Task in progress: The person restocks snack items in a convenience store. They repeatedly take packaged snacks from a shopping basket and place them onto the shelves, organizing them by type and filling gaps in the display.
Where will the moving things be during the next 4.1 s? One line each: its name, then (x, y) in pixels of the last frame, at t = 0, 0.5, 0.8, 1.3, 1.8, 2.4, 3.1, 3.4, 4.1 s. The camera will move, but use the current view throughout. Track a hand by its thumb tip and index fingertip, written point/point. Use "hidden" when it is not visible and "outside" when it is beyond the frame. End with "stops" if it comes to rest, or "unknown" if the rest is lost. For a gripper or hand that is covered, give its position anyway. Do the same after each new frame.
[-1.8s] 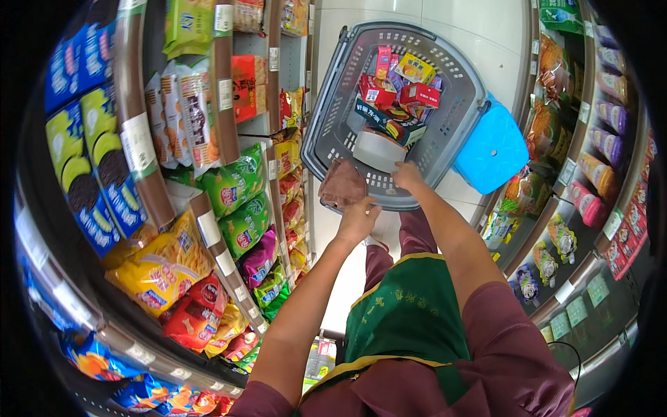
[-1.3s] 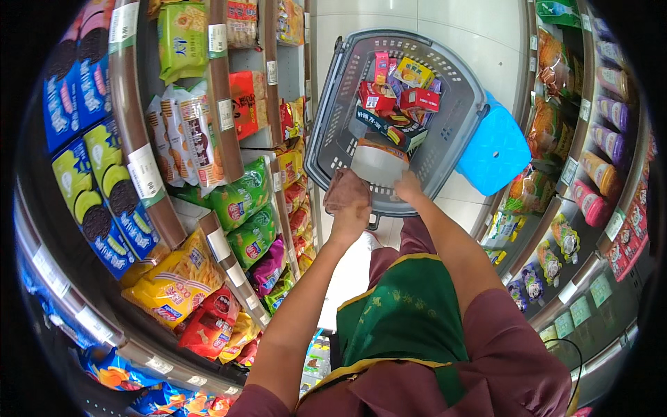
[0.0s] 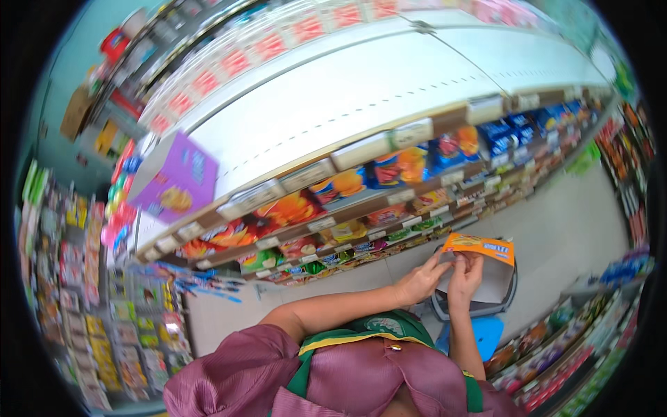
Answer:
orange cracker display box: (479, 265) (492, 245) (513, 133) (248, 112) (243, 135) (230, 148) (230, 130) stops
left hand: (435, 279)/(447, 263) (443, 278)/(456, 267) (433, 292)/(448, 283) (304, 253)/(298, 241) (176, 174)/(157, 154) (182, 160)/(181, 152) (364, 246)/(366, 235) (402, 282)/(406, 275) (432, 294)/(431, 291)
right hand: (461, 255)/(467, 243) (471, 240)/(473, 232) (493, 218)/(497, 199) (291, 119)/(277, 113) (267, 117)/(260, 107) (258, 124)/(242, 115) (384, 238)/(382, 225) (418, 285)/(419, 278) (434, 302)/(433, 301)

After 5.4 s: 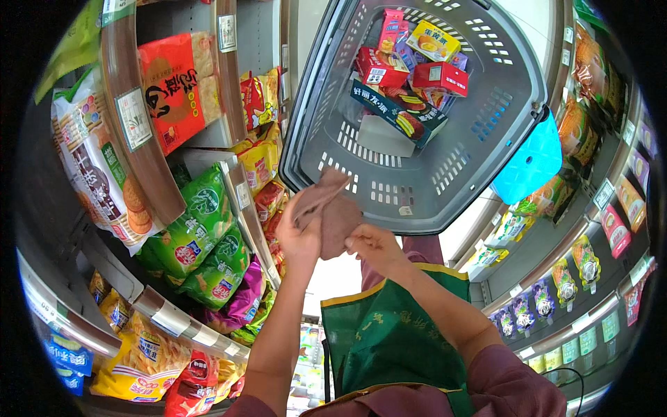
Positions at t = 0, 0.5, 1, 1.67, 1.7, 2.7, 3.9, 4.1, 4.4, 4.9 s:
pink cracker display box: (385, 137) (385, 137) (380, 137) (383, 282) (382, 301) outside outside outside stops
brown cleaning cloth: (329, 214) (323, 196) (323, 191) hidden hidden hidden hidden hidden hidden hidden
left hand: (323, 206)/(303, 183) (306, 204)/(295, 180) (322, 212)/(304, 189) (286, 315)/(325, 261) (285, 337)/(328, 275) outside outside outside outside outside
right hand: (350, 237)/(349, 239) (355, 149)/(356, 140) (361, 152)/(363, 146) (460, 318)/(457, 329) (462, 334)/(458, 346) outside outside outside outside outside

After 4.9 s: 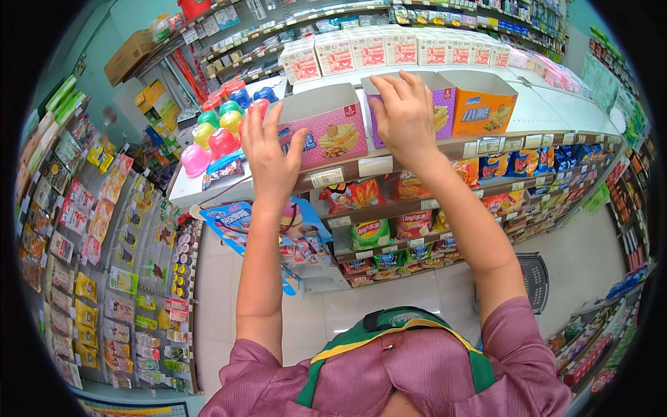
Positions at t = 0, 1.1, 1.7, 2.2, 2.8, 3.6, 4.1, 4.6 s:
dark green Orion pie box: (499, 291) (499, 291) (499, 291) (499, 291) (499, 291) (488, 298) (513, 288) (554, 249)
left hand: (300, 129)/(279, 103) (459, 247)/(459, 244) (490, 281)/(487, 279) (501, 286)/(496, 285) (499, 293)/(493, 293) (483, 293)/(478, 294) (515, 274)/(498, 279) (553, 257)/(552, 241)
right hand: (375, 101)/(374, 80) (478, 246)/(478, 246) (497, 288)/(497, 288) (505, 298)/(504, 299) (497, 306)/(493, 309) (490, 305)/(485, 307) (514, 304)/(509, 305) (561, 280)/(544, 282)

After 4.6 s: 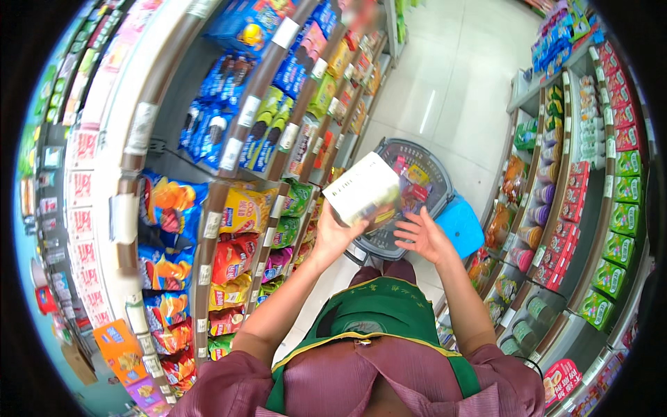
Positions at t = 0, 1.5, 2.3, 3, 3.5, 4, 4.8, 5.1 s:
dark green Orion pie box: (365, 192) (175, 230) (102, 247) (104, 254) (103, 252) (100, 259) (96, 289) (100, 282)
left hand: (365, 222)/(347, 195) (182, 314)/(128, 289) (102, 287)/(78, 260) (103, 289)/(79, 259) (98, 275)/(78, 251) (88, 279)/(70, 258) (89, 320)/(84, 300) (91, 317)/(86, 298)
right hand: (422, 207)/(403, 216) (232, 208)/(226, 145) (111, 200)/(100, 174) (108, 209)/(105, 181) (108, 205)/(104, 181) (107, 200)/(101, 172) (93, 235)/(77, 192) (90, 225)/(81, 181)

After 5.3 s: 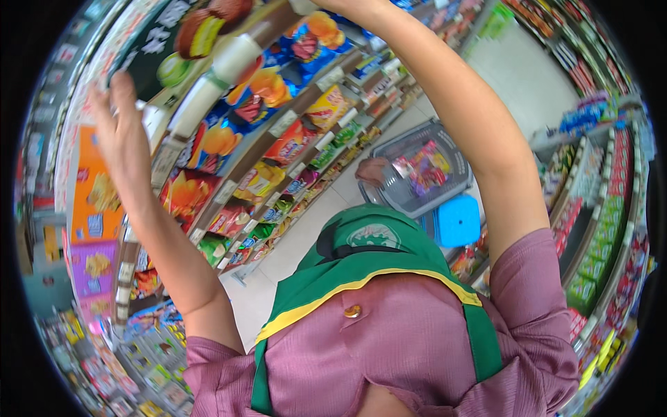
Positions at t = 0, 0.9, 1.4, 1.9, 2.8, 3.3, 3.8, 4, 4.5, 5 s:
dark green Orion pie box: (188, 36) (203, 12) stops
red Orion pie box: (434, 177) (434, 177) (434, 177) (431, 174) (436, 151) (451, 101) (449, 80) (450, 74) (453, 32) (438, 27)
left hand: (121, 84)/(95, 93) (407, 156)/(401, 155) (420, 189)/(412, 191) (423, 183)/(416, 186) (428, 152)/(414, 153) (429, 96)/(442, 111) (434, 65)/(439, 82) (436, 59)/(440, 76) (448, 28)/(431, 33) (436, 21)/(396, 6)
right hand: outside (437, 161)/(438, 159) (431, 194)/(433, 195) (430, 186)/(434, 182) (450, 148)/(443, 149) (479, 102)/(469, 101) (477, 75)/(467, 81) (479, 68)/(466, 73) (480, 37)/(463, 26) (469, 30)/(440, 3)

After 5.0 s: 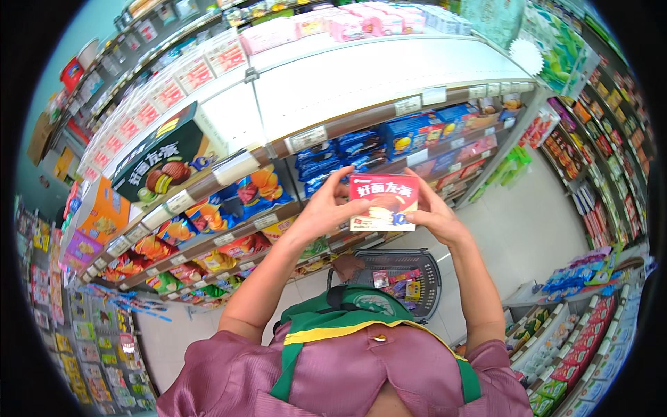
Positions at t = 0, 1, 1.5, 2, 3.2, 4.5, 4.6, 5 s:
red Orion pie box: (384, 202) (392, 190) (384, 194) (386, 195) (383, 59) (379, 76) stops
left hand: (368, 202)/(352, 170) (378, 204)/(357, 159) (371, 207)/(352, 163) (375, 208)/(359, 165) (375, 82)/(343, 39) (396, 212)/(398, 197) (391, 229)/(394, 218) (391, 270)/(391, 263)
right hand: (406, 217)/(406, 171) (412, 210)/(414, 157) (405, 213)/(409, 161) (407, 216)/(413, 162) (410, 70)/(410, 52) (418, 196)/(420, 184) (413, 217)/(414, 207) (406, 267)/(408, 263)

